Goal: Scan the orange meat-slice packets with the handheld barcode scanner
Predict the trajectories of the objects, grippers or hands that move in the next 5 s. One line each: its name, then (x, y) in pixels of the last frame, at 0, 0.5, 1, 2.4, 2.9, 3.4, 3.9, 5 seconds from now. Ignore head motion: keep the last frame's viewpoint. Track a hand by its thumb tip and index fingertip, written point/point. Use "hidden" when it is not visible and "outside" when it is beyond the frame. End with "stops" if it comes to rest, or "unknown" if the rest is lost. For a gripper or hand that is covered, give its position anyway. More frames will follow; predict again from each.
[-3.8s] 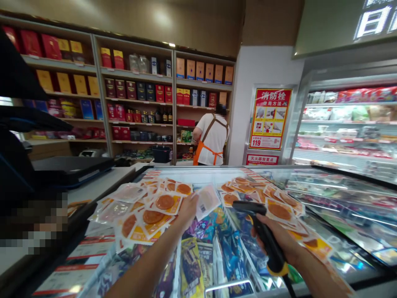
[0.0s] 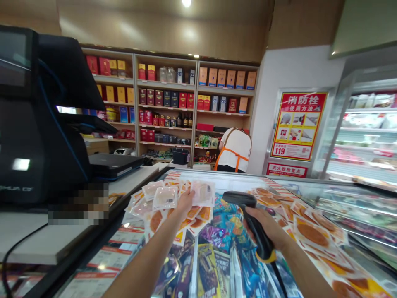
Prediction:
black and yellow barcode scanner: (253, 223) (240, 223) hidden (312, 236) (254, 230) (239, 228) (245, 222) (338, 242)
orange meat-slice packet: (202, 194) (183, 196) (165, 198) (161, 199) (161, 199) (161, 199) hidden hidden
orange meat-slice packet: hidden hidden hidden (234, 207) (202, 189) (189, 187) (174, 190) (176, 193)
right hand: (247, 209)/(245, 222) (233, 208)/(235, 223) unknown

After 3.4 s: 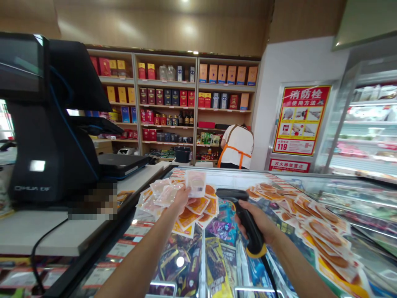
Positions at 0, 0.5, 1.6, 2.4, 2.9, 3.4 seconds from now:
black and yellow barcode scanner: (246, 219) (251, 214) (340, 231) (285, 222) (269, 206) (244, 209)
orange meat-slice packet: (195, 184) (181, 186) (183, 189) (183, 189) (183, 189) hidden
orange meat-slice packet: hidden hidden (312, 224) (262, 221) (253, 218) (192, 184)
orange meat-slice packet: hidden hidden (321, 251) (268, 241) (262, 239) hidden
left hand: (192, 187)/(194, 186) (176, 188)/(174, 183) (321, 263)/(324, 248) (263, 240)/(261, 214) (245, 212)/(249, 210) (184, 188)/(186, 186)
right hand: (239, 202)/(234, 214) (244, 197)/(242, 210) (329, 216)/(328, 230) (279, 207)/(275, 215) (265, 193)/(255, 197) (238, 194)/(234, 207)

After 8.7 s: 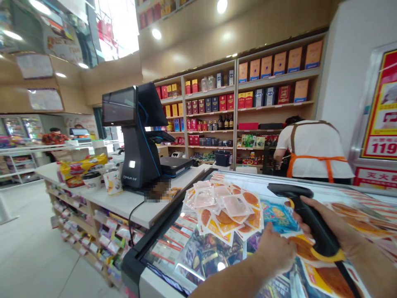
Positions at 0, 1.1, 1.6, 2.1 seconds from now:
black and yellow barcode scanner: (310, 219) (245, 214) (230, 217) (231, 216)
orange meat-slice packet: (301, 248) hidden hidden (199, 192)
right hand: (299, 201)/(295, 209) (240, 199)/(236, 212) (225, 200)/(219, 210) (225, 199)/(222, 213)

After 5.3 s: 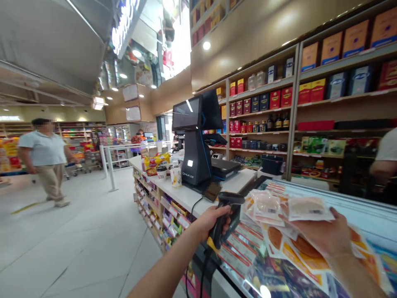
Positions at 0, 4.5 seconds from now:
black and yellow barcode scanner: (222, 217) outside
left hand: (228, 206)/(229, 214) outside
right hand: (322, 207)/(299, 199) outside

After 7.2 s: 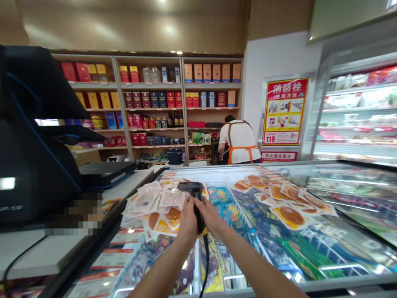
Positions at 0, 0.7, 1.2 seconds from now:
black and yellow barcode scanner: (197, 207) (362, 213) (328, 203)
left hand: (195, 197)/(200, 196) (313, 205)/(300, 187) (292, 212)/(283, 198)
right hand: (196, 200)/(191, 197) (358, 207)/(349, 214) (323, 195)/(316, 201)

